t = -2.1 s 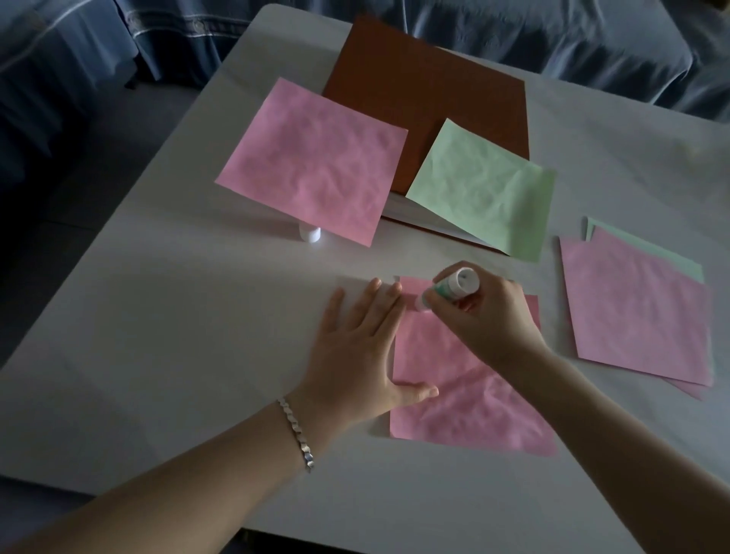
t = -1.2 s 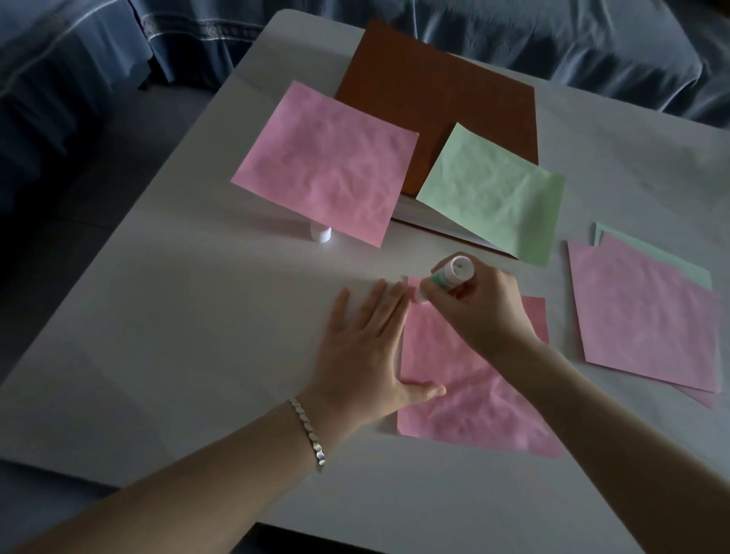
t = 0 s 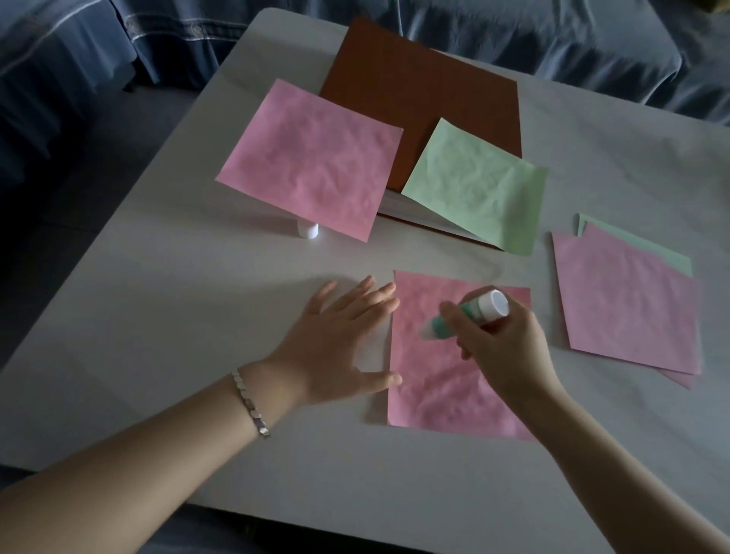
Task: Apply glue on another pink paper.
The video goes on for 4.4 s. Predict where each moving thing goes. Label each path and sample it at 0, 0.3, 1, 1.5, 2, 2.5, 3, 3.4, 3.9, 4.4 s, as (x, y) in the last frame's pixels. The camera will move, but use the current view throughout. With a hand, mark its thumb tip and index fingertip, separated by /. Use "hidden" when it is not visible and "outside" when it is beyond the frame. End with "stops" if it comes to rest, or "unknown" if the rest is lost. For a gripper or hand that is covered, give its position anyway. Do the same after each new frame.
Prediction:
white and green glue stick: (468, 315) (441, 311) (439, 343) (434, 295) (433, 347) (447, 305) (458, 281) (468, 346) (464, 308) (471, 328)
pink paper square: (462, 354) (465, 351) (464, 351) (464, 331) (465, 330) (465, 332) (465, 332) (467, 333) (469, 321) (470, 321)
left hand: (403, 373)/(402, 286) (402, 372)/(406, 291) (408, 390)/(408, 287) (411, 376)/(407, 275) (413, 382)/(407, 273) (411, 385)/(406, 275) (411, 387)/(405, 273) (415, 386)/(409, 270) (416, 372)/(409, 276) (427, 363)/(409, 272)
right hand: (439, 306)/(451, 316) (411, 306)/(417, 311) (412, 355)/(417, 351) (405, 301)/(413, 301) (406, 353)/(409, 350) (421, 314)/(423, 312) (431, 288)/(436, 288) (437, 352)/(442, 350) (439, 312)/(441, 308) (443, 333)/(442, 325)

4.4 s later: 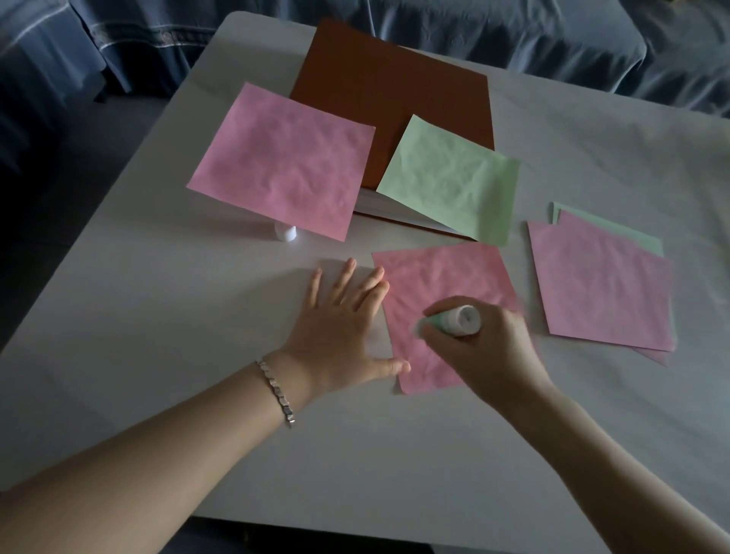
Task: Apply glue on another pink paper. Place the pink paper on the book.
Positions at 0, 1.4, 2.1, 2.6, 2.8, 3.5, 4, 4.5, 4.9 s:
white and green glue stick: (451, 322) (426, 328) (444, 322) (480, 346) (438, 339) (440, 360) (558, 342) (546, 236) (597, 240)
green paper square: (451, 179) (451, 179) (451, 179) (451, 179) (451, 179) (451, 179) (451, 179) (451, 179) (499, 191)
left hand: (410, 359)/(388, 270) (409, 366)/(404, 294) (399, 356)/(403, 292) (399, 351)/(396, 308) (401, 352)/(400, 300) (402, 355)/(393, 307) (402, 354)/(400, 304) (376, 291)/(358, 275) (381, 295)/(370, 268)
right hand: (423, 328)/(422, 321) (402, 331)/(404, 328) (417, 328)/(419, 326) (448, 350)/(448, 348) (413, 344)/(412, 338) (416, 362)/(415, 357) (517, 340)/(527, 341) (504, 230)/(533, 222) (540, 253)/(570, 233)

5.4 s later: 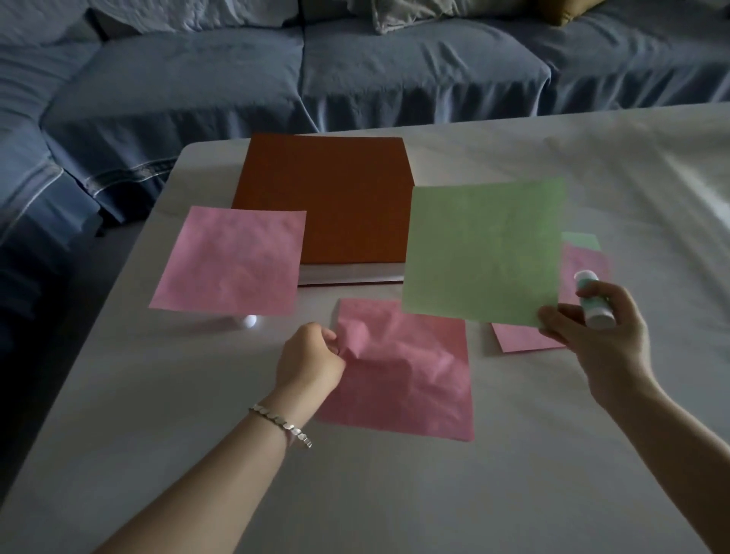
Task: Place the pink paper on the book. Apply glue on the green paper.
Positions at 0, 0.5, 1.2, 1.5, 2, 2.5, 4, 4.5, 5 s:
white and green glue stick: (593, 300) (584, 309) (585, 318) (566, 321) (521, 334) (491, 343) (386, 354) (374, 320) (401, 337)
pink paper square: (399, 367) (395, 353) (368, 231) (377, 233) stops
green paper square: (484, 252) (477, 249) (465, 268) (444, 280) (429, 391) (440, 401) (430, 394) (432, 393) (415, 383)
left hand: (338, 353)/(335, 336) (344, 325)/(344, 313) (333, 210)/(328, 213) (376, 239)/(375, 245) (376, 370)/(364, 312) (392, 416)/(376, 370) (394, 416)/(359, 362) (393, 417)/(355, 364) (390, 402)/(381, 390)
right hand: (542, 312)/(579, 288) (534, 316)/(570, 294) (529, 332)/(564, 311) (515, 339)/(544, 316) (491, 349)/(493, 323) (475, 345)/(476, 344) (372, 370)/(378, 362) (357, 331)/(367, 323) (385, 342)/(393, 340)

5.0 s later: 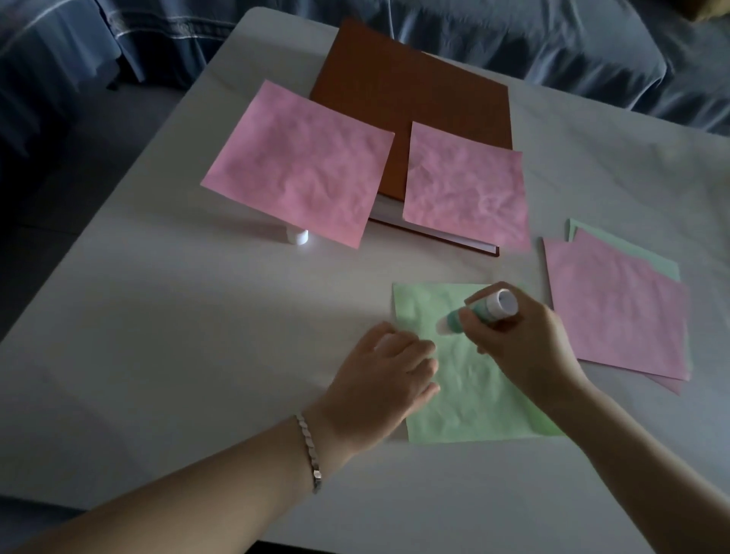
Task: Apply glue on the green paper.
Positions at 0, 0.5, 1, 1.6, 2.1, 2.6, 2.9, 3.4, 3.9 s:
white and green glue stick: (478, 312) (458, 287) (469, 313) (480, 268) (474, 289) (496, 322) (486, 280) (503, 318) (552, 291)
left hand: (438, 373)/(428, 357) (441, 399)/(435, 368) (434, 395)/(448, 380) (441, 395)/(446, 389) (442, 398)/(456, 383) (453, 402)/(462, 379) (451, 404)/(462, 383) (451, 401)/(462, 380) (472, 410)/(455, 384)
right hand: (457, 311)/(467, 311) (436, 291)/(446, 287) (446, 314)/(458, 314) (457, 265)/(465, 264) (452, 291)/(461, 286) (473, 324)/(483, 320) (464, 277)/(474, 274) (479, 320)/(489, 316) (528, 284)/(536, 291)

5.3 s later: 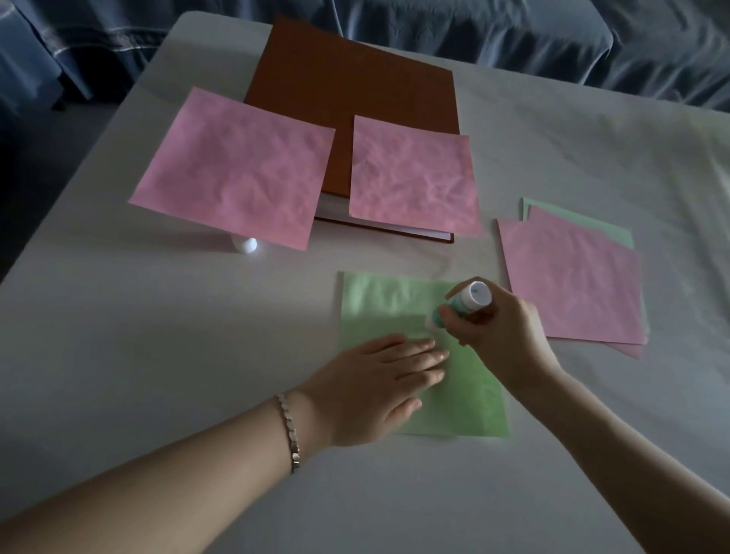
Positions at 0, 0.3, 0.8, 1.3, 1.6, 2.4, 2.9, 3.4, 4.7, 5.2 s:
white and green glue stick: (460, 305) (451, 266) (469, 306) (489, 301) (480, 305) (587, 303) (488, 305) (472, 289) (506, 333) (504, 297)
green paper square: (417, 353) (419, 354) (419, 353) (419, 354) (413, 350) (409, 344) (390, 332) stops
left hand: (419, 392)/(435, 367) (421, 393)/(440, 374) (419, 392)/(438, 375) (430, 387)/(439, 371) (440, 393)/(458, 371) (450, 398)/(461, 383) (428, 387)/(441, 371) (423, 390)/(448, 380) stops
right hand: (438, 309)/(451, 306) (429, 267)/(441, 263) (446, 310)/(458, 309) (467, 300)/(477, 305) (455, 309)/(466, 306) (552, 299)/(569, 293) (464, 303)/(474, 316) (445, 295)/(458, 291) (480, 333)/(484, 325) (478, 299)/(485, 284)

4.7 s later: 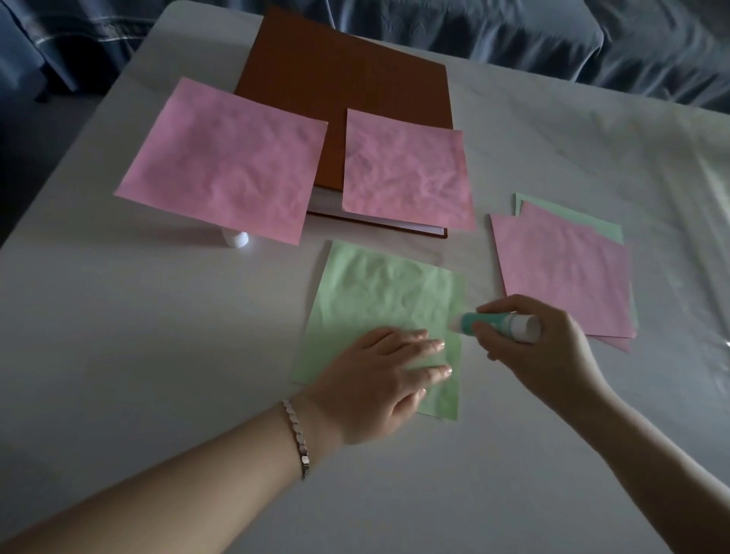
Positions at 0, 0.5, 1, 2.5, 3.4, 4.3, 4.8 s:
white and green glue stick: (498, 326) (496, 291) (483, 307) (521, 304) (482, 315) (501, 354) (564, 300)
green paper square: (382, 327) (382, 327) (382, 327) (388, 324) (392, 321) (392, 323) (414, 368)
left hand: (419, 383)/(441, 370) (419, 383)/(441, 369) (419, 383)/(441, 370) (424, 384)/(439, 368) (441, 376)/(434, 282) (448, 378)/(437, 271) (364, 277)/(393, 241)
right hand: (472, 327)/(477, 318) (471, 293)/(477, 278) (460, 308)/(468, 302) (485, 297)/(498, 283) (456, 312)/(465, 320) (473, 352)/(476, 357) (537, 285)/(540, 299)

